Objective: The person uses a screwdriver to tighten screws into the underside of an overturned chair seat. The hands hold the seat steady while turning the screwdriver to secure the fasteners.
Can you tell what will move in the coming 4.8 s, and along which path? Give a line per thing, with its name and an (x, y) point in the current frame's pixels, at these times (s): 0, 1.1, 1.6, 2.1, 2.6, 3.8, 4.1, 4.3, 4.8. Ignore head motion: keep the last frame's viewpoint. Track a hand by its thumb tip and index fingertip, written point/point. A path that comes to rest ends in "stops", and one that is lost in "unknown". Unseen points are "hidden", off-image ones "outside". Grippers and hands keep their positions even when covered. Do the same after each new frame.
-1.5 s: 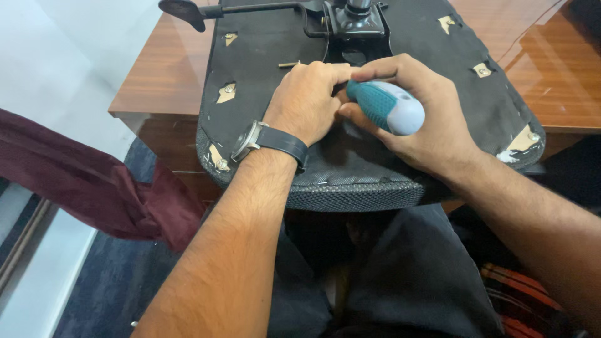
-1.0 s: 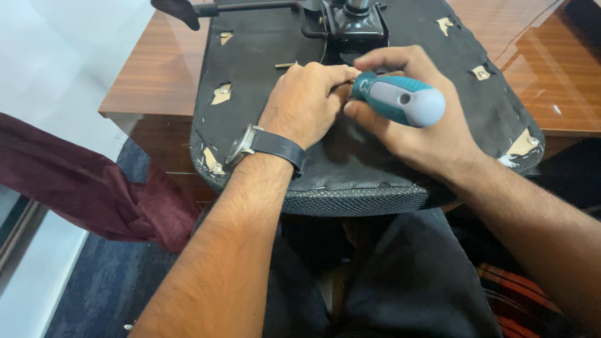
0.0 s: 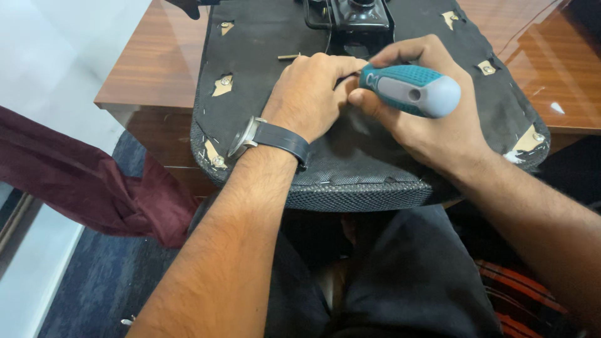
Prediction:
teal and grey screwdriver: (398, 87) (397, 82) (388, 81) (392, 78) (384, 90) (387, 91) (386, 89) (392, 93) (395, 75)
left hand: (361, 78)/(372, 68) (357, 76)/(370, 68) (354, 78)/(364, 72) (355, 78)/(367, 70) (352, 76)/(360, 57) (359, 79)/(366, 57) (355, 83)/(369, 65) (352, 81)/(361, 68) (353, 82)/(360, 73)
right hand: (357, 99)/(382, 58) (358, 98)/(381, 58) (362, 102)/(373, 62) (362, 100)/(377, 60) (352, 104)/(375, 64) (353, 105)/(374, 62) (354, 102)/(368, 60) (361, 111)/(373, 62) (366, 100)/(375, 61)

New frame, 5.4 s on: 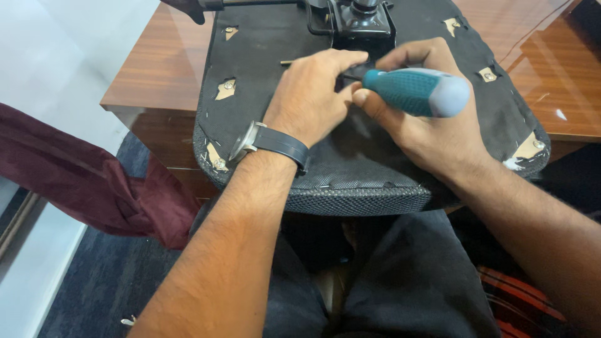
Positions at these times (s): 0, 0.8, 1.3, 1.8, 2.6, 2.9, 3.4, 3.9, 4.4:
teal and grey screwdriver: (402, 89) (402, 81) (393, 91) (399, 105) (401, 94) (389, 97) (403, 90) (403, 79) (410, 72)
left hand: (364, 79)/(367, 47) (363, 82)/(365, 59) (359, 85)/(364, 69) (356, 91)/(359, 70) (357, 86)/(365, 67) (356, 89)/(362, 81) (349, 87)/(358, 78) (361, 81)/(362, 75) (363, 80)/(369, 59)
right hand: (358, 98)/(384, 58) (362, 93)/(383, 60) (355, 106)/(372, 57) (356, 119)/(368, 71) (363, 108)/(383, 63) (366, 114)/(366, 74) (371, 109)/(373, 72) (377, 101)/(381, 70) (369, 94)/(386, 61)

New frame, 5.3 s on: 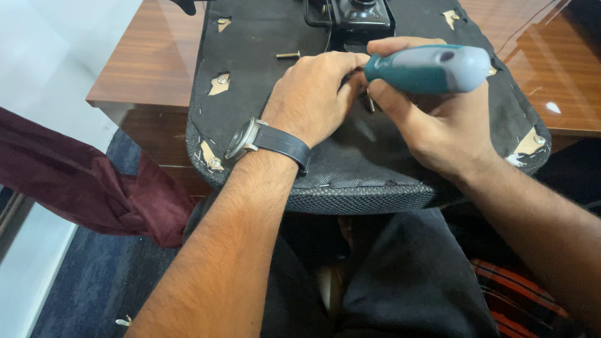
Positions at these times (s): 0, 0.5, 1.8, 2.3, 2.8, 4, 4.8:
teal and grey screwdriver: (413, 69) (404, 83) (413, 72) (417, 72) (407, 82) (427, 67) (403, 79)
left hand: (360, 79)/(369, 69) (361, 80)/(369, 72) (366, 71)/(371, 56) (353, 77)/(367, 62) (357, 79)/(365, 68) (394, 72)/(392, 59) (375, 82)/(382, 70)
right hand: (380, 96)/(385, 59) (358, 99)/(387, 54) (362, 83)/(386, 49) (366, 84)/(384, 49) (366, 102)/(375, 53) (397, 85)/(402, 62) (365, 87)/(407, 56)

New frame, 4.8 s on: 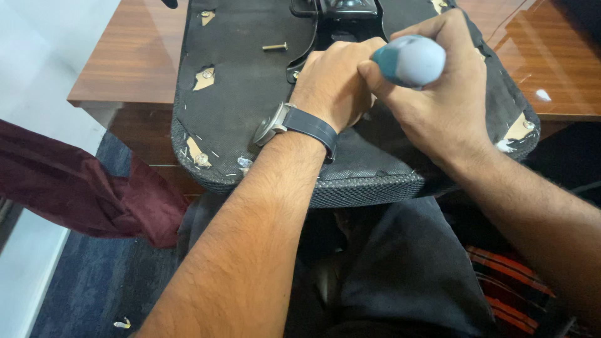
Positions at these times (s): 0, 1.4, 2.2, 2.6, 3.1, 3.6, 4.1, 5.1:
teal and grey screwdriver: (402, 61) (391, 75) (415, 78) (390, 76) (431, 81) (424, 98) (404, 97) (456, 77)
left hand: (371, 69)/(377, 58) (364, 81)/(371, 66) (393, 75)/(391, 65) (372, 79)/(370, 69) (383, 69)/(386, 68) (386, 84)/(393, 63) (378, 82)/(393, 61) (392, 53)/(380, 3)
right hand: (366, 69)/(405, 39) (381, 101)/(380, 57) (365, 83)/(411, 39) (385, 110)/(406, 52) (381, 88)/(401, 62) (389, 117)/(431, 64) (377, 123)/(398, 64) (416, 82)/(434, 42)

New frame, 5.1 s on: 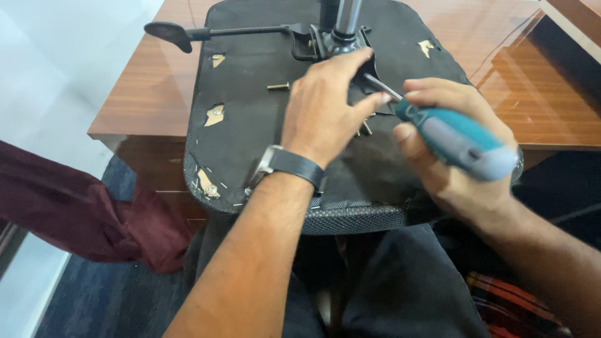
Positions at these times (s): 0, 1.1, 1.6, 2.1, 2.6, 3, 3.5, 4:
teal and grey screwdriver: (438, 130) (404, 82) (395, 91) (401, 107) (401, 101) (392, 94) (392, 93) (395, 100)
left hand: (381, 96)/(367, 51) (350, 98)/(356, 76) (358, 96)/(365, 80) (343, 112)/(356, 95) (355, 99)/(363, 94) (355, 97)/(363, 95) (351, 98)/(358, 95) (362, 102)/(362, 90)
right hand: (400, 132)/(415, 96) (355, 101)/(365, 85) (353, 108)/(366, 79) (362, 109)/(380, 73) (368, 111)/(399, 67) (381, 121)/(398, 71) (366, 116)/(389, 72) (361, 108)/(393, 67)

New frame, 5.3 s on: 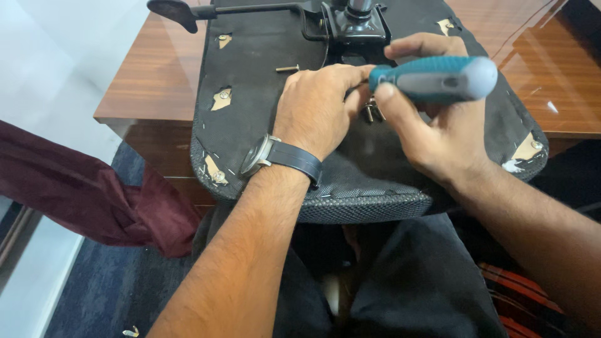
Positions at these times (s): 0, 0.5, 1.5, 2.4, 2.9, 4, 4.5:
teal and grey screwdriver: (418, 80) (392, 102) (392, 61) (382, 72) (362, 57) (353, 58) (354, 46)
left hand: (369, 86)/(377, 65) (362, 96)/(373, 82) (358, 83)/(362, 82) (334, 51)/(338, 25) (328, 53)/(331, 19) (334, 67)/(329, 43) (345, 67)/(329, 31)
right hand: (382, 93)/(402, 51) (375, 126)/(398, 70) (370, 97)/(383, 63) (342, 85)/(350, 47) (332, 74)/(339, 36) (333, 75)/(347, 32) (345, 73)/(358, 38)

